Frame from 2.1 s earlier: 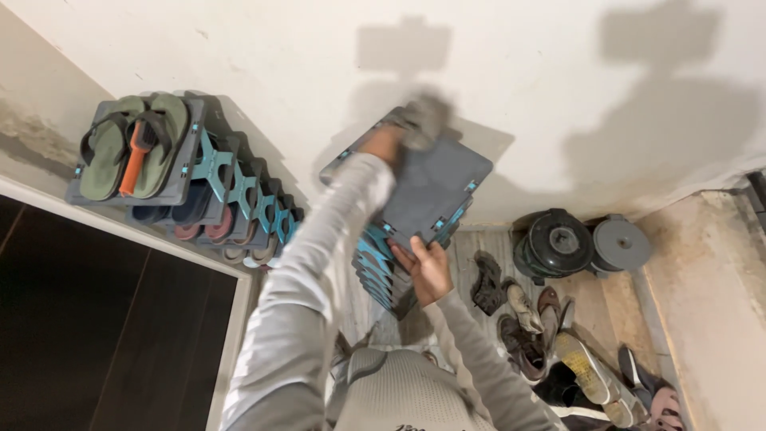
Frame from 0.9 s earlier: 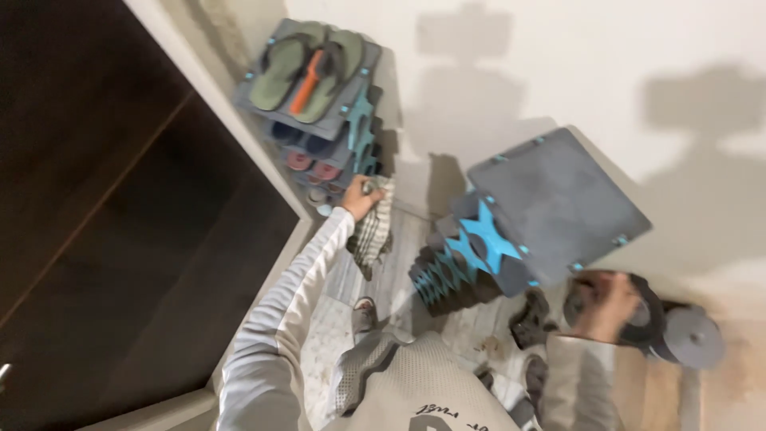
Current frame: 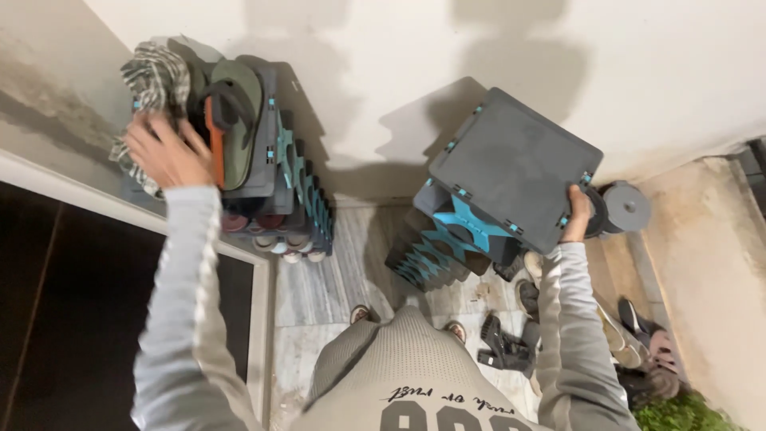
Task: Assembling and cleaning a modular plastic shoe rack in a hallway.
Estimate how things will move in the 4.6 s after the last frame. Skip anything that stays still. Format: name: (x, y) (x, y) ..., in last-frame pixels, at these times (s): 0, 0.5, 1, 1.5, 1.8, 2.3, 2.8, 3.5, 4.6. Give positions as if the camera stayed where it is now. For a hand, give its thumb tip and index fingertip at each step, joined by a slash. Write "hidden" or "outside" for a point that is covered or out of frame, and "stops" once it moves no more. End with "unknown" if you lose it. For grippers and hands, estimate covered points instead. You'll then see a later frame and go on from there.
empty gray and blue plastic shoe rack: (497, 192) (499, 193) (483, 190) (476, 187) (472, 175) (476, 175) (464, 186) (484, 181) (497, 179)
green and white checkered cloth: (153, 96) (158, 134) stops
orange-handled scrub brush: (215, 134) (241, 150) (404, 194) (383, 185) (394, 204) (393, 205) (405, 239) (463, 235) hidden
left hand: (191, 130)/(165, 119) (245, 186)/(233, 180) (387, 202)/(385, 192) (382, 197)/(380, 201) (408, 212)/(403, 223) (416, 213)/(411, 224) (408, 251)/(421, 262) (479, 255)/(473, 235) (502, 245)/(494, 228)
right hand: (579, 187)/(570, 188) (583, 183)/(571, 178) (557, 189)/(559, 181) (563, 162)/(556, 160) (572, 132)/(548, 135) (476, 231)/(463, 229) (508, 229)/(505, 218) (511, 239)/(493, 240) (516, 232)/(501, 237)

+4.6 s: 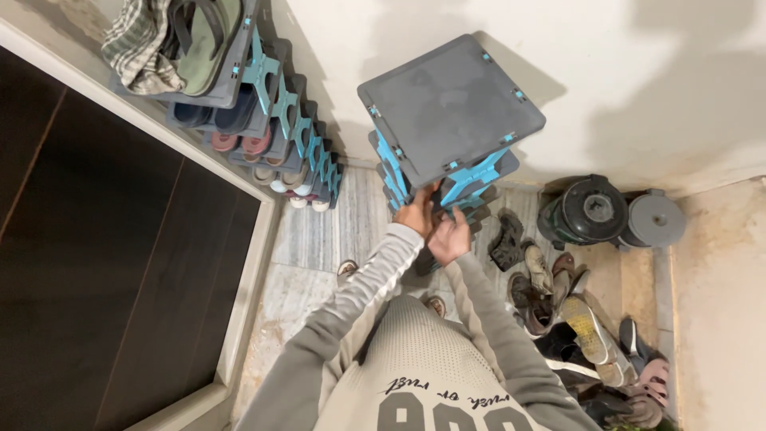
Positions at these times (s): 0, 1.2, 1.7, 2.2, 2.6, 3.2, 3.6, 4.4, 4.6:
empty gray and blue plastic shoe rack: (445, 144) (455, 142) (455, 139) (452, 139) (454, 139) (457, 151) (455, 162) (469, 174) (482, 174)
orange-handled scrub brush: hidden (424, 205) (418, 198) (413, 209) (413, 210) (413, 227) (384, 191) (392, 203) (406, 192)
left hand: (431, 211)/(429, 192) (416, 221)/(421, 208) (408, 224)/(413, 203) (408, 237)/(416, 212) (397, 249)/(408, 227) (395, 240)/(399, 235) (370, 191)/(369, 193) (385, 220)/(396, 232) (401, 211)/(414, 222)
right hand: (456, 204)/(437, 205) (462, 204)/(446, 207) (461, 202)/(442, 206) (460, 198)/(437, 199) (461, 199)/(455, 207) (460, 217)/(459, 211) (461, 218)/(457, 217) (435, 198)/(437, 202) (443, 190)/(437, 208)

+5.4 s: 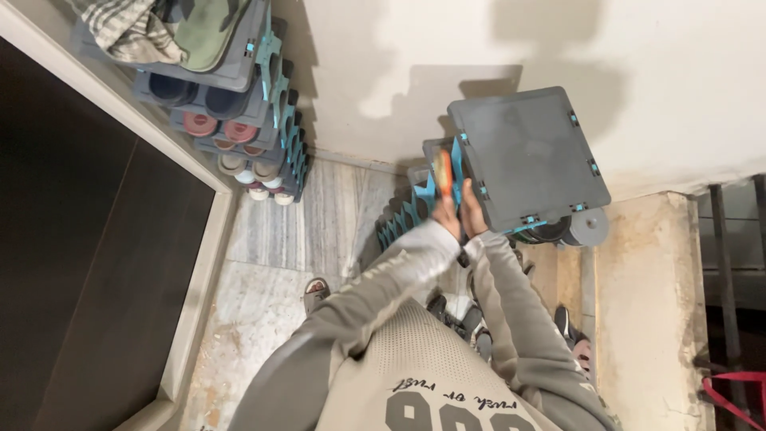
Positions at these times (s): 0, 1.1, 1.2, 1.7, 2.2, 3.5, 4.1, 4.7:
empty gray and blue plastic shoe rack: (505, 177) (516, 183) (509, 178) (515, 179) (515, 179) (505, 172) (462, 154) (433, 149)
orange-handled scrub brush: (445, 177) (456, 196) (447, 173) (449, 198) (454, 201) (450, 215) (429, 233) (360, 224)
left hand: (447, 202)/(452, 209) (458, 215)/(464, 220) (461, 223)/(463, 226) (449, 207)/(450, 218) (445, 212)/(446, 215) (445, 220)/(439, 222) (419, 259)/(416, 260) (372, 242)/(376, 253)
right hand: (474, 182)/(453, 179) (482, 183)/(453, 181) (481, 184)/(453, 184) (470, 183)/(459, 177) (477, 188)/(468, 186) (467, 207)/(473, 197) (470, 205)/(473, 198) (492, 183)/(485, 174)

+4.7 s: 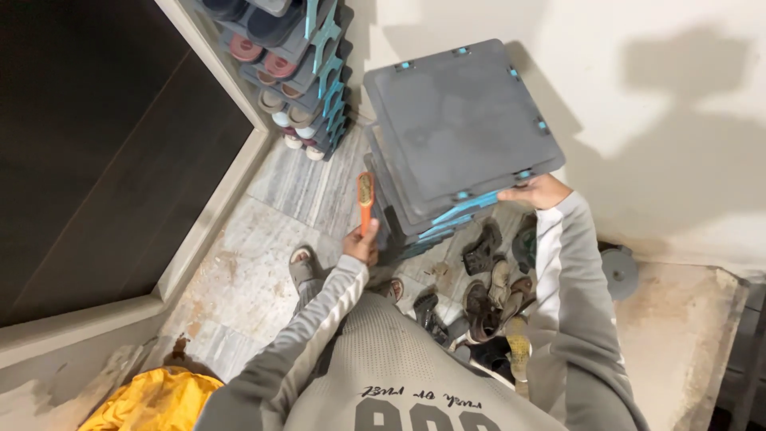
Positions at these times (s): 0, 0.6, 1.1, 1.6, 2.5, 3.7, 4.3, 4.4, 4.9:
empty gray and blue plastic shoe rack: (452, 146) (468, 197) (453, 180) (449, 171) (458, 132) (486, 106) (489, 99) (483, 102) (477, 101)
orange-handled scrub brush: (365, 201) (377, 180) (378, 165) (379, 157) (392, 124) hidden hidden hidden hidden
left hand: (372, 221)/(374, 234) (403, 196)/(393, 202) (394, 174)/(393, 186) (391, 163)/(397, 175) (395, 139)/(394, 151) (515, 119)/(513, 111) (524, 107)/(522, 100) (523, 116)/(519, 109) (510, 116)/(508, 109)
right hand: (502, 193)/(499, 183) (468, 262)/(466, 261) (461, 236)/(465, 232) (490, 196)/(483, 208) (509, 141)/(502, 146) (529, 149)/(512, 148) (527, 150)/(507, 158) (525, 150)/(506, 158) (517, 149)/(500, 156)

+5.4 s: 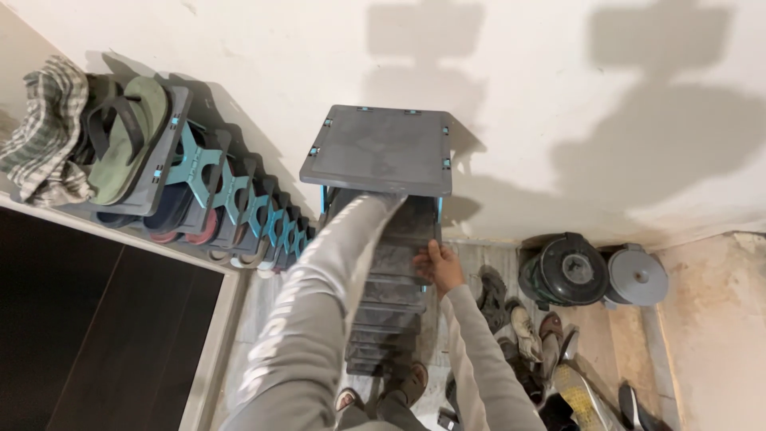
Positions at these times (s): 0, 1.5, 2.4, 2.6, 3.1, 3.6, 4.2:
orange-handled scrub brush: hidden hidden (423, 239) (414, 215) (439, 227) (405, 231) (423, 227)
left hand: (401, 208)/(415, 193) (423, 181)/(426, 160) (421, 258)/(415, 234) (423, 245)/(411, 231) (425, 249)/(429, 222) (386, 257)/(390, 240) (424, 252)/(417, 245)
right hand: (432, 241)/(423, 250) (434, 239)/(430, 249) (439, 241)/(432, 238) (435, 242)/(431, 243) (444, 242)/(438, 243) (450, 239)/(438, 241) (443, 239)/(422, 232)

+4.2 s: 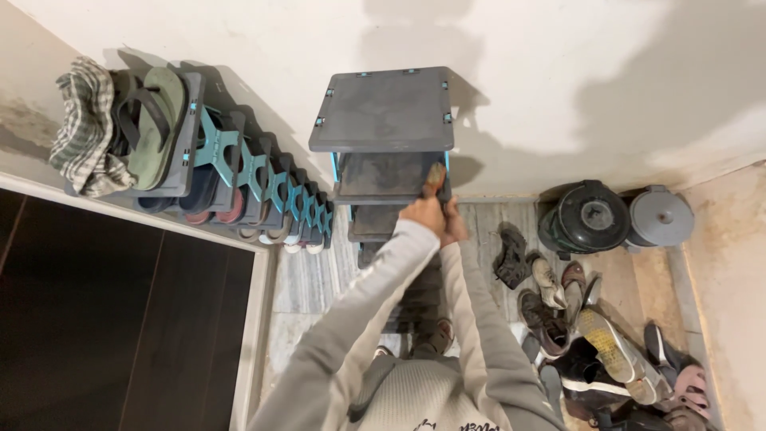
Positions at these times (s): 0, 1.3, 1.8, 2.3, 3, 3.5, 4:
orange-handled scrub brush: (432, 184) (415, 178) (425, 194) (384, 179) (403, 201) (338, 198) (412, 202)
left hand: (435, 209)/(427, 203) (431, 212)/(418, 203) (407, 217)/(404, 206) (388, 206)/(387, 202) (404, 217)/(397, 212) (361, 214)/(359, 224) (407, 213)/(404, 217)
right hand: (454, 197)/(433, 192) (449, 199)/(438, 199) (474, 204)/(482, 213) unknown

